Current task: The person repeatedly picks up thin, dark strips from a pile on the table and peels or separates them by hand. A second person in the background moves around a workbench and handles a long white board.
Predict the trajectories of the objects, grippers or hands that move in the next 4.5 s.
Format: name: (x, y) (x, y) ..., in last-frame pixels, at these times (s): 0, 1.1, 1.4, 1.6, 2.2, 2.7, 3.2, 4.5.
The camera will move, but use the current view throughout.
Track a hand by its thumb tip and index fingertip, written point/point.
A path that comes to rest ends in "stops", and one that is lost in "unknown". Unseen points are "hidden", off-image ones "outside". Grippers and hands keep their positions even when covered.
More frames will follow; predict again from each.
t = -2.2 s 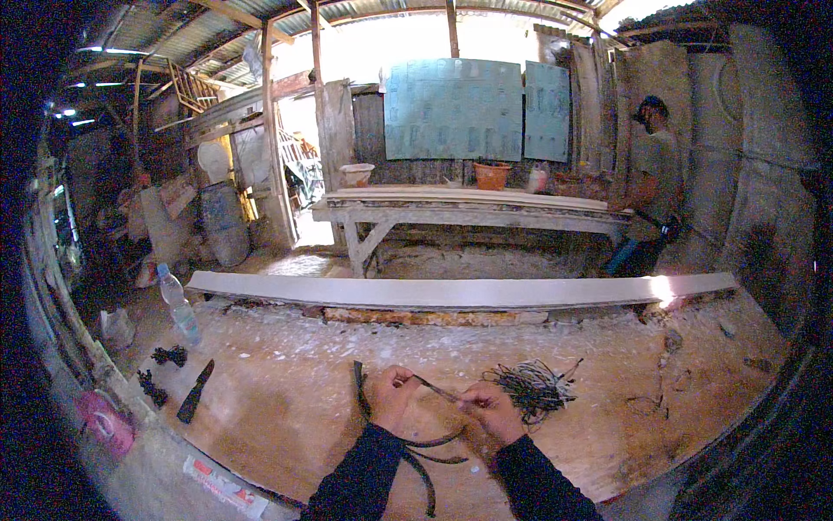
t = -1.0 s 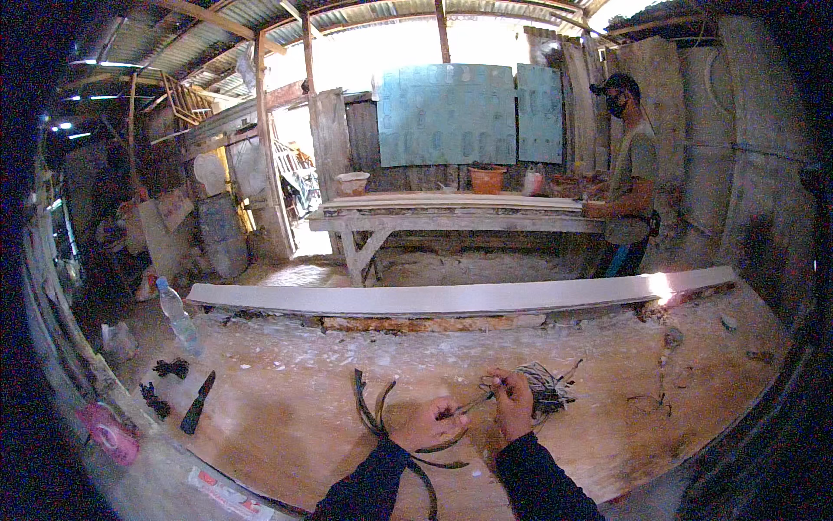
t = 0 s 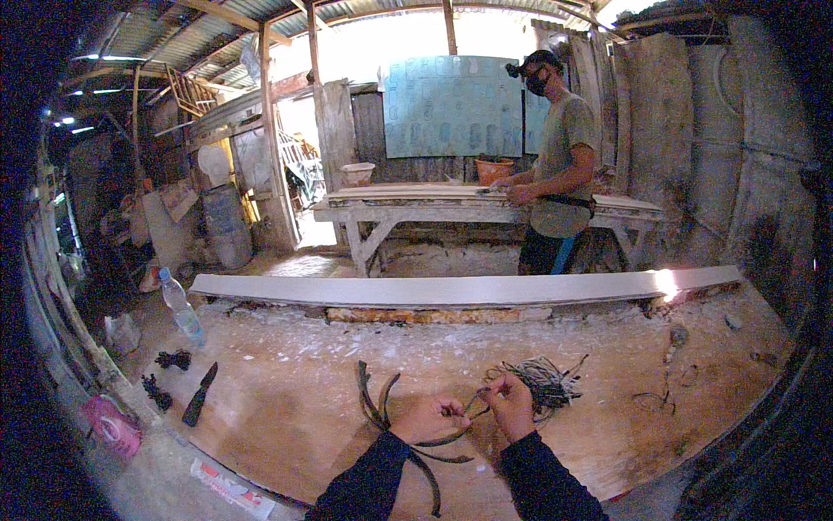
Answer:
thin dark strand: (474, 404) (434, 393) (429, 403) (432, 404) (458, 395) (494, 403) (444, 389) (497, 405)
left hand: (467, 424)/(461, 420) (416, 378)/(412, 379) (415, 378)/(412, 380) (423, 383)/(420, 383) (445, 399)/(446, 392) (486, 440)/(486, 440) (425, 380)/(422, 380) (494, 439)/(495, 439)
right hand: (483, 394)/(492, 393) (452, 416)/(451, 411) (439, 434)/(434, 426) (443, 434)/(439, 429) (473, 400)/(478, 400) (498, 377)/(500, 369) (464, 407)/(463, 401) (499, 376)/(500, 372)

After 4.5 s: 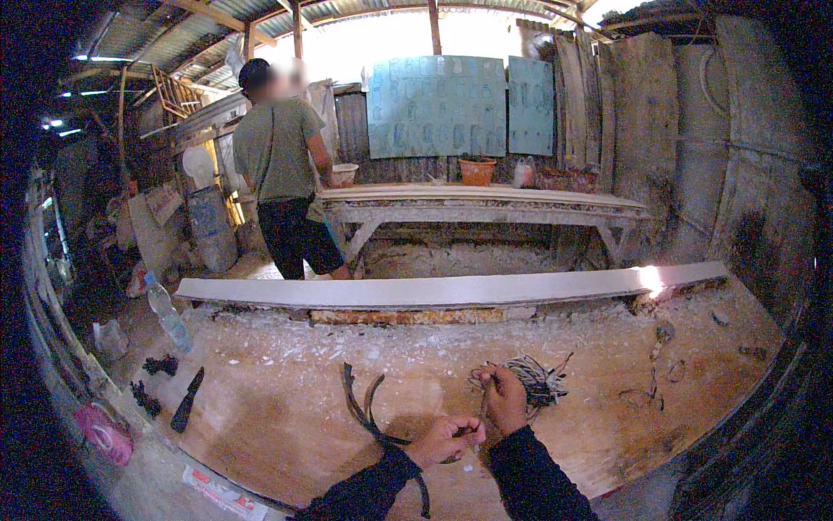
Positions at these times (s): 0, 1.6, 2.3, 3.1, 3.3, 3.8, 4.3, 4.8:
thin dark strand: (483, 405) (440, 386) (411, 399) (500, 372) hidden hidden hidden hidden
wide dark tapered strip: (408, 442) (408, 442) (408, 442) (408, 442) (408, 442) (444, 382) (440, 383) (430, 388)
left hand: (480, 439)/(481, 438) (414, 386)/(410, 385) (390, 373)/(392, 377) (370, 397)/(358, 400) (374, 391)/(362, 393) (360, 355)/(353, 347) (426, 383)/(429, 376) (424, 387)/(426, 383)
right hand: (484, 376)/(485, 371) (468, 388)/(472, 384) (436, 417)/(440, 416) (512, 373)/(517, 366) (443, 426)/(441, 418) (450, 403)/(451, 393) (448, 407)/(448, 386) (445, 416)/(438, 394)

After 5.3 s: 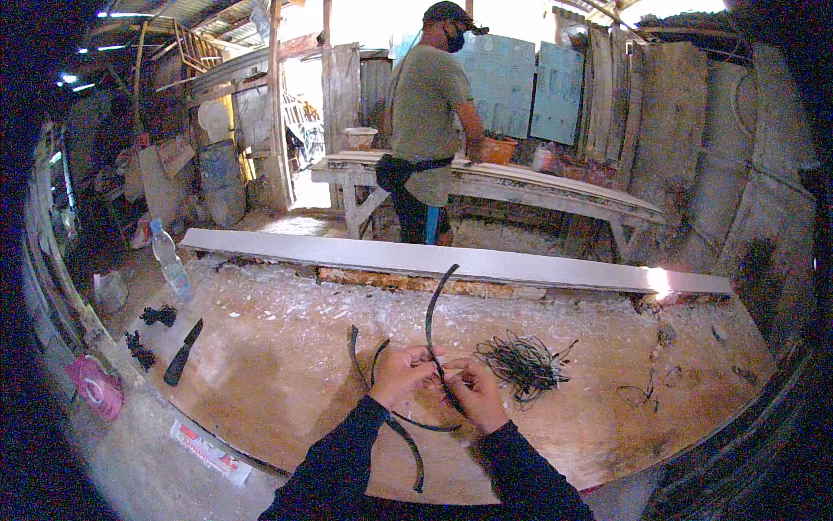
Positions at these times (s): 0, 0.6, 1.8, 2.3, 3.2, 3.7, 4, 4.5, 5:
wide dark tapered strip: (433, 356) (436, 357) (437, 357) (421, 364) (434, 366) (432, 365) (447, 356) (448, 361) (455, 357)
left hand: (433, 365)/(441, 352) (437, 365)/(445, 346) (444, 368)/(442, 362) (410, 346)/(407, 339) (429, 359)/(435, 350) (424, 352)/(427, 353) (442, 367)/(440, 364) (442, 368)/(440, 364) (455, 378)/(457, 361)
right hand: (446, 376)/(446, 368) (447, 380)/(453, 374) (452, 377)/(457, 376) (441, 387)/(443, 378) (435, 388)/(441, 388) (442, 384)/(451, 386) (452, 375)/(461, 380) (458, 370)/(466, 376) (463, 364)/(469, 366)

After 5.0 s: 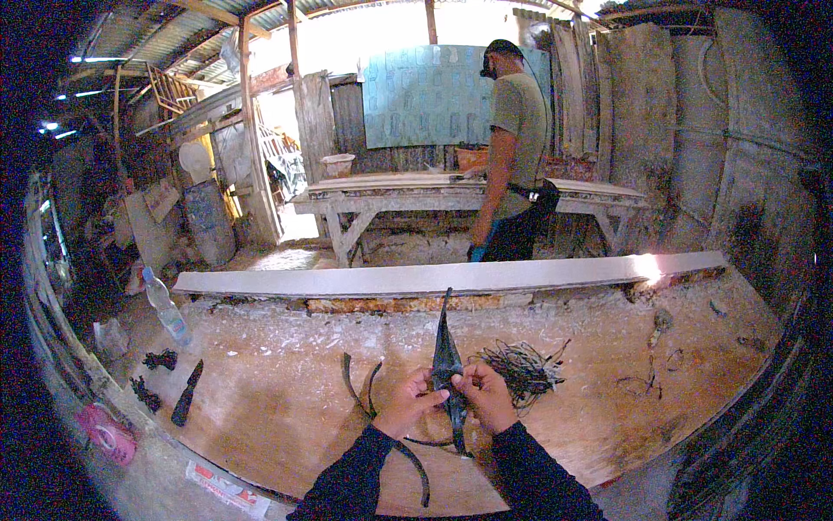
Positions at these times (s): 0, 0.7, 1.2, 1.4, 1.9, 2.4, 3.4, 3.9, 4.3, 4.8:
wide dark tapered strip: (448, 373) (438, 375) (443, 370) (445, 371) (437, 364) (438, 372) (448, 380) (440, 382) (439, 385) (436, 389)
left hand: (447, 393)/(448, 377) (434, 385)/(434, 373) (442, 390)/(443, 376) (439, 390)/(441, 376) (436, 386)/(437, 374) (435, 387)/(436, 371) (443, 397)/(444, 388) (434, 381)/(430, 386) (443, 390)/(440, 390) (442, 392)/(440, 389)
right hand: (453, 378)/(460, 380) (450, 388)/(454, 390) (452, 383)/(461, 389) (452, 383)/(459, 386) (446, 393)/(450, 381) (449, 389)/(454, 379) (452, 384)/(462, 389) (446, 392)/(458, 395) stops

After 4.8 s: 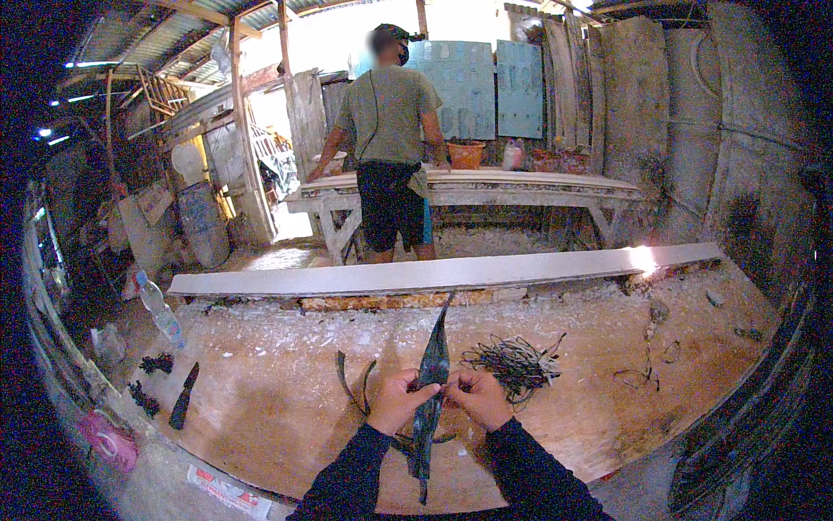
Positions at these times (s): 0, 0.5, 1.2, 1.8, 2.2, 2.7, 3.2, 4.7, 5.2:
left hand: (437, 389)/(435, 385) (440, 387)/(438, 383) (438, 390)/(440, 386) (430, 387)/(437, 387) (429, 384)/(433, 383) (433, 389)/(434, 385) (435, 393)/(432, 390) (439, 388)/(441, 382) (404, 365)/(410, 363)

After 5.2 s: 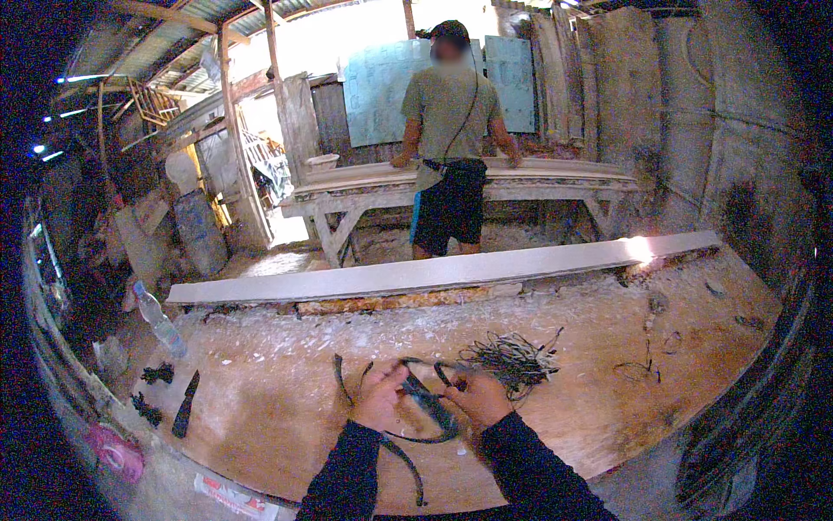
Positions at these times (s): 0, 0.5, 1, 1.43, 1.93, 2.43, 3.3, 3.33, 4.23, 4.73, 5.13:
wide dark tapered strip: (422, 395) (294, 374) (329, 358) (417, 372) (435, 376) (435, 373) (433, 373) (431, 371) (297, 372) (310, 350) (432, 381)
narrow dark strip: (441, 374) (390, 361) (438, 377) (456, 424) stops
slender dark strip: hidden hidden hidden hidden hidden hidden hidden hidden (381, 366) (449, 383) (441, 352)
left hand: (401, 366)/(407, 364) (272, 356)/(280, 361) (318, 348)/(321, 350) (423, 379)/(421, 372) (437, 393)/(435, 386) (436, 387)/(434, 385) (432, 392)/(437, 384) (431, 390)/(437, 383) (261, 350)/(270, 347) (302, 348)/(307, 347) (430, 383)/(431, 372)
right hand: (446, 391)/(455, 390) (477, 364)/(480, 370) (460, 386)/(466, 385) (446, 382)/(453, 382) (445, 387)/(445, 388) (445, 389)/(450, 388) (444, 393)/(447, 395) (444, 392)/(447, 397) (466, 397)/(475, 395) (460, 400)/(468, 395) (439, 383)/(439, 386)

